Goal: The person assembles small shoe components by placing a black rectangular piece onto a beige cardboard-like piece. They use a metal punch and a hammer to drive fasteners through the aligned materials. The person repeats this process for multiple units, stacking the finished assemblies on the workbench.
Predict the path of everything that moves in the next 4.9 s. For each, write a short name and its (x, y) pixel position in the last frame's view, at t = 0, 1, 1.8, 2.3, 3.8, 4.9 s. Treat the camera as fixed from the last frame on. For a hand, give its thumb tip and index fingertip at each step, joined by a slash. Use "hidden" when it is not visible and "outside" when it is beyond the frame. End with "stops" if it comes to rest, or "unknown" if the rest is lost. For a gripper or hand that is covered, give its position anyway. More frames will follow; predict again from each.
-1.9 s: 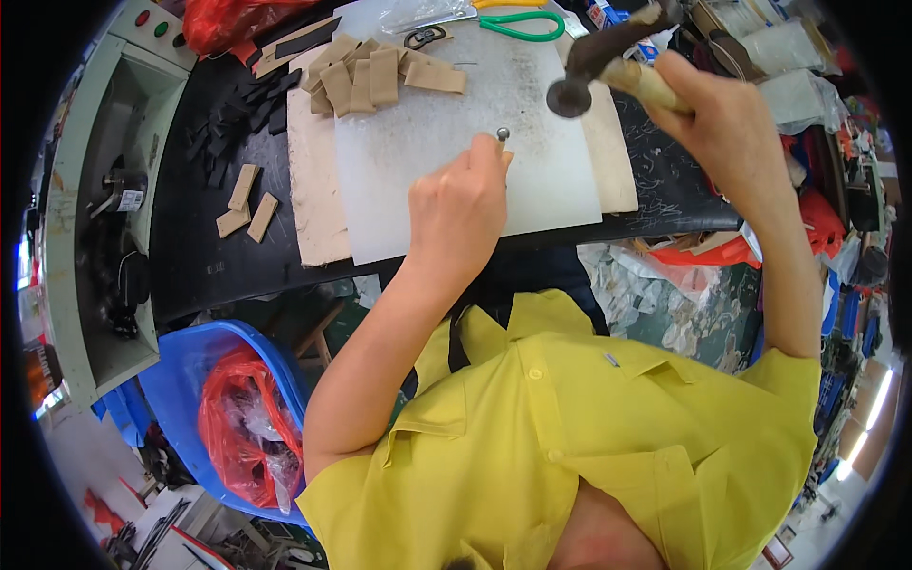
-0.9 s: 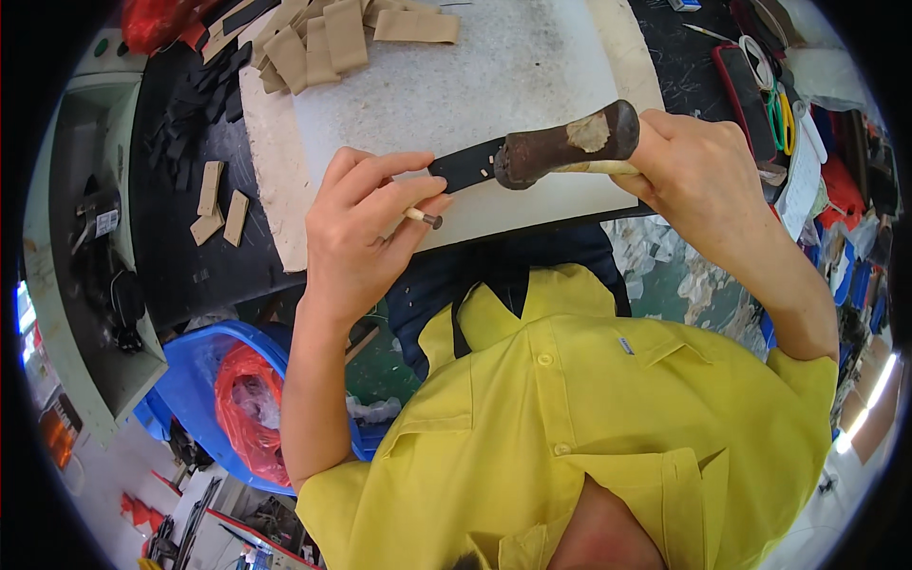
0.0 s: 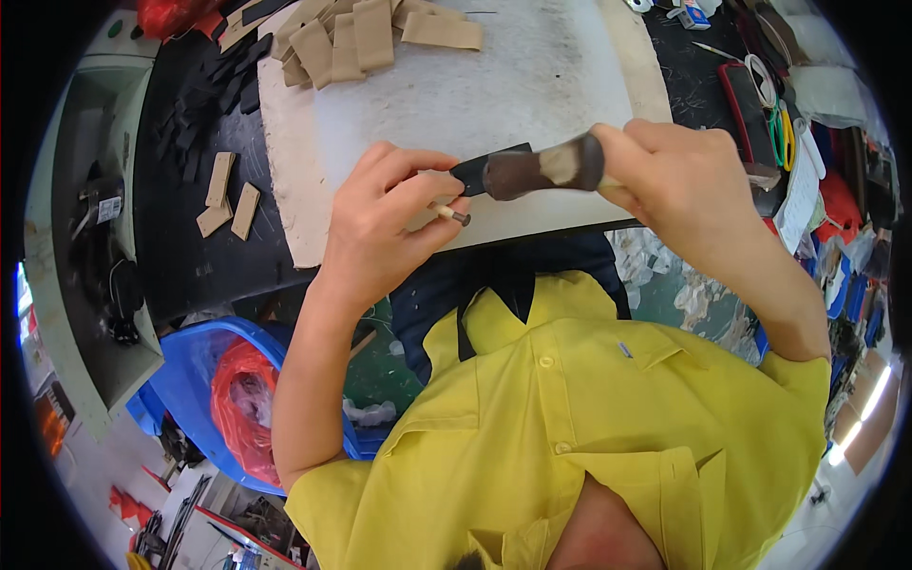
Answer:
hammer with wooden handle: (587, 174) (591, 175) hidden (568, 157) (700, 28) (688, 110)
tape-wrapped metal punch: (442, 211) (411, 153) (485, 152) (403, 163) (495, 121) (307, 213)
black rectangular template with holes: (482, 171) (560, 88) stops
left hand: (453, 201)/(448, 188) (443, 161)/(423, 171) (483, 168)/(464, 178) (445, 165)/(427, 171) (489, 162)/(469, 165) (321, 183)/(309, 184)
right hand: (615, 170)/(619, 159) (622, 178)/(622, 163) (726, 78)/(741, 55) (593, 168)/(607, 150) (705, 61)/(710, 38) (599, 69)/(596, 50)

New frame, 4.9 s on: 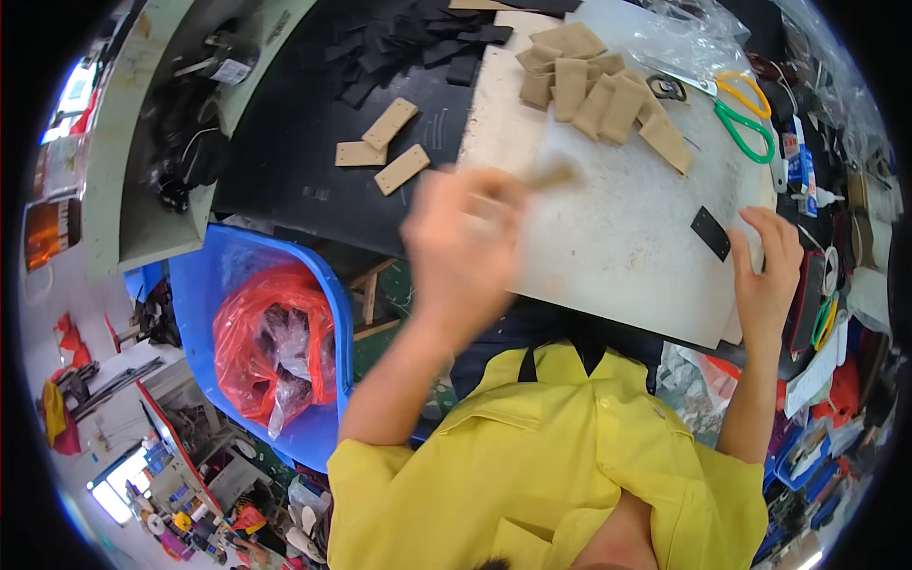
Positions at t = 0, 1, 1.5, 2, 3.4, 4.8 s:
tape-wrapped metal punch: (482, 217) (581, 296) (582, 311) (585, 311) (580, 323) (582, 321)
black rectangular template with holes: (711, 232) (711, 232) (711, 232) (711, 232) (711, 232) (648, 277)
folded beige strip: (549, 177) (396, 126) stops
folded beige strip: (665, 144) (653, 254) (643, 284) (655, 280) (642, 278) hidden
folded beige strip: hidden (705, 266) (648, 280) (666, 253) (642, 276) hidden
left hand: (508, 199)/(499, 194) (606, 263)/(632, 239) (611, 294)/(628, 237) (610, 290)/(634, 231) (598, 289)/(623, 275) (606, 289)/(629, 276)
right hand: (738, 228)/(745, 214) (717, 283)/(717, 269) (666, 279)/(663, 275) (691, 275)/(692, 264) (658, 301)/(673, 290) (661, 276)/(664, 273)

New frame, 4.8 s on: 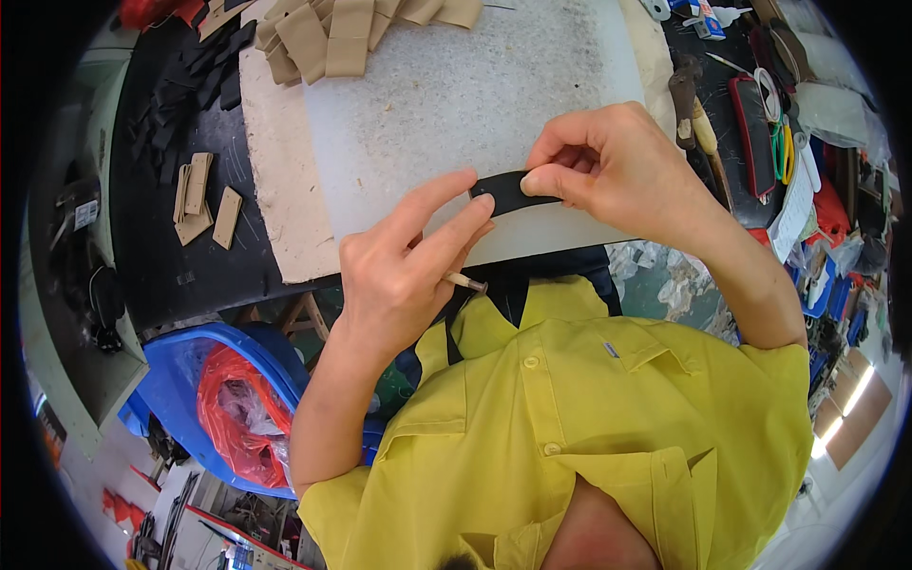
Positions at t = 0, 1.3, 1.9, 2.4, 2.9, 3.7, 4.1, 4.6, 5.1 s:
hammer with wooden handle: (704, 131) (704, 131) (704, 131) (704, 131) (704, 131) (704, 131) (754, 124) (716, 156) (649, 193)
tape-wrapped metal punch: (456, 278) (448, 279) (453, 268) (320, 161) (488, 138) (506, 157) (548, 159) (559, 154) (475, 139)
black rectangular template with holes: (513, 191) (517, 189) (513, 187) (511, 187) (524, 195) (534, 185) stops
left hand: (476, 226)/(488, 201) (469, 222)/(481, 202) (464, 219)/(479, 200) (274, 138)/(317, 104) (513, 140)/(509, 139) (536, 171)/(519, 177) (555, 176)/(536, 181) (556, 174)/(538, 175) (512, 141)/(503, 144)
right hand: (534, 182)/(542, 174) (563, 204)/(556, 132) (571, 200)/(570, 191) (573, 202)/(570, 193) (566, 204)/(570, 195) (667, 140)/(680, 117) (719, 146)/(736, 132) (705, 179)/(738, 170) (653, 211)/(677, 201)

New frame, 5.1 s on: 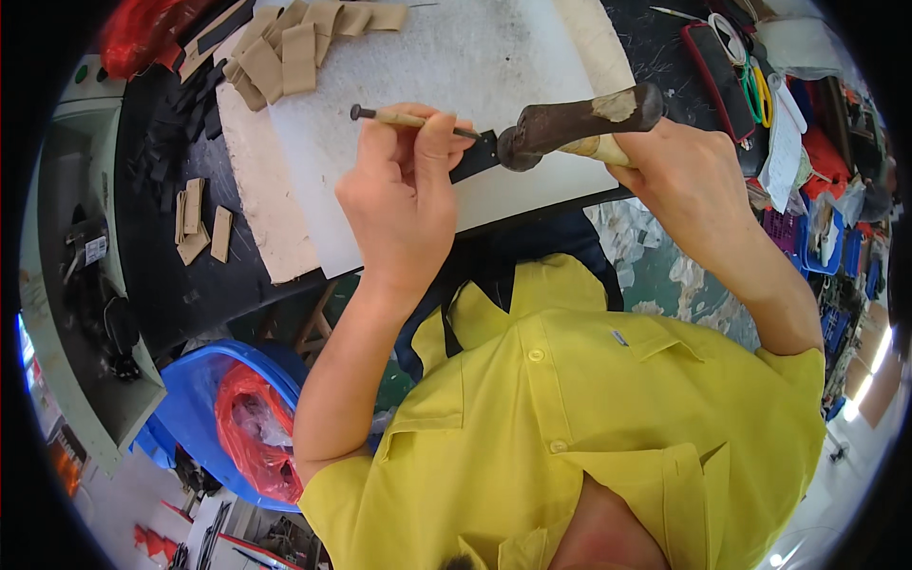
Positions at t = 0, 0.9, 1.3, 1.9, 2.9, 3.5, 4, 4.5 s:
hammer with wooden handle: (598, 141) (641, 40) (578, 137) (583, 154) (826, 129) (534, 138) (555, 144) outside
tape-wrapped metal punch: (413, 123) (499, 126) (473, 110) (364, 170) (448, 149) (351, 159) (383, 150) (452, 130)
left hand: (446, 117)/(442, 123) (502, 122)/(483, 131) (478, 122)/(470, 120) (392, 163)/(386, 166) (452, 162)/(429, 179) (392, 152)/(385, 162) (407, 157)/(399, 158) (453, 149)/(429, 156)
right hand: (612, 162)/(628, 143) (692, 55)/(710, 35) (600, 146)/(611, 130) (614, 142)/(602, 129) unknown

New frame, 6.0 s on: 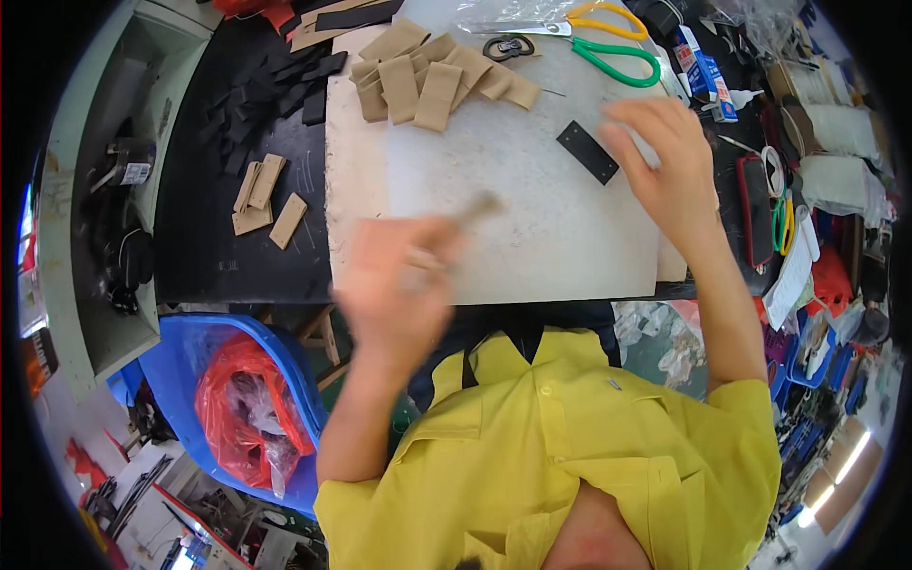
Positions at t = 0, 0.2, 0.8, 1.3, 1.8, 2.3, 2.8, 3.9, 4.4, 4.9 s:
tape-wrapped metal punch: (419, 268) (244, 196) (472, 227) (337, 307) (509, 297) (500, 299) stops
black rectangular template with holes: (587, 152) (587, 152) (587, 152) (587, 152) (587, 152) (587, 152) (587, 152) (566, 243) stops
folded beige strip: (472, 214) (254, 207) (260, 194) stops
folded beige strip: hidden hidden (515, 197) (396, 192) (553, 250) (554, 252) (557, 248) hidden hidden hidden
folded beige strip: hidden hidden (584, 221) (554, 179) (595, 234) (561, 247) (560, 244) hidden hidden hidden
left hand: (441, 236)/(432, 222) (275, 194)/(257, 191) (460, 215)/(472, 181) (384, 240)/(355, 212) (533, 268)/(526, 225) (529, 270)/(523, 226) (519, 267)/(533, 253) (529, 264)/(538, 251) (522, 268)/(539, 255) (519, 266)/(532, 254)
right hand: (599, 134)/(605, 122) (484, 74)/(490, 57) (604, 253)/(605, 225) (573, 224)/(567, 200) (624, 226)/(615, 218) (580, 241)/(580, 235) (590, 267)/(598, 248) (582, 238)/(583, 234) (577, 244)/(586, 237) (606, 212)/(621, 197)

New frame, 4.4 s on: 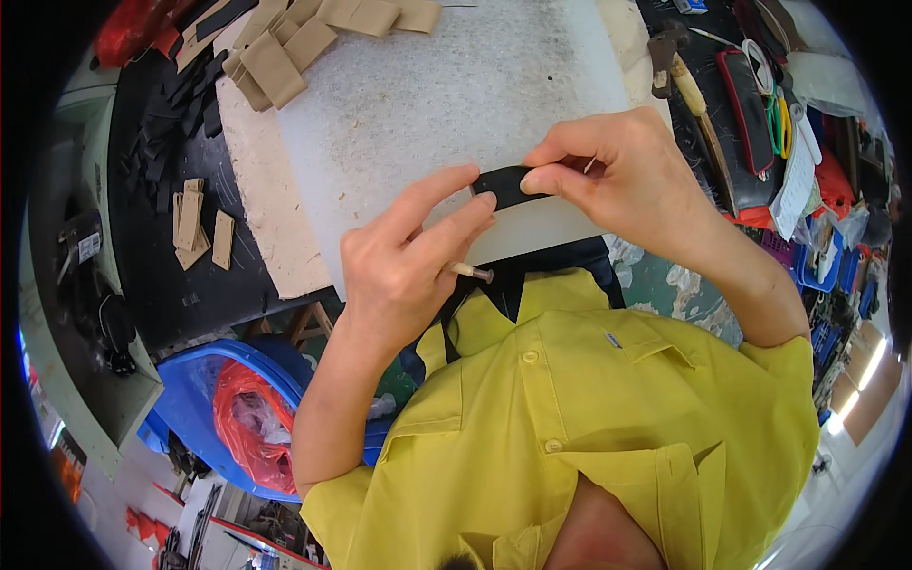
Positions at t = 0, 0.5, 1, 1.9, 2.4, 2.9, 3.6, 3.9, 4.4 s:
hammer with wooden handle: (693, 97) (693, 97) (693, 97) (693, 97) (693, 97) (695, 90) (719, 170) (651, 188) (651, 192)
tape-wrapped metal punch: (462, 269) (457, 268) (453, 267) (494, 130) (495, 148) (533, 163) (557, 153) (524, 161) (492, 139)
black rectangular template with holes: (510, 187) (516, 182) (514, 184) (528, 190) (535, 183) (546, 178) stops
left hand: (473, 220)/(487, 201) (470, 218)/(480, 202) (469, 216)/(482, 200) (519, 137)/(513, 119) (528, 157)/(515, 158) (553, 171)/(539, 176) (553, 169)/(541, 175) (535, 168)/(529, 167) (530, 146)/(514, 156)
right hand: (534, 179)/(544, 168) (562, 132)/(578, 111) (562, 196)/(562, 182) (572, 191)/(569, 189) (565, 184)/(573, 180) (678, 96)/(701, 80) (709, 182)/(740, 173) (656, 195)/(677, 183) (661, 199)/(680, 191)

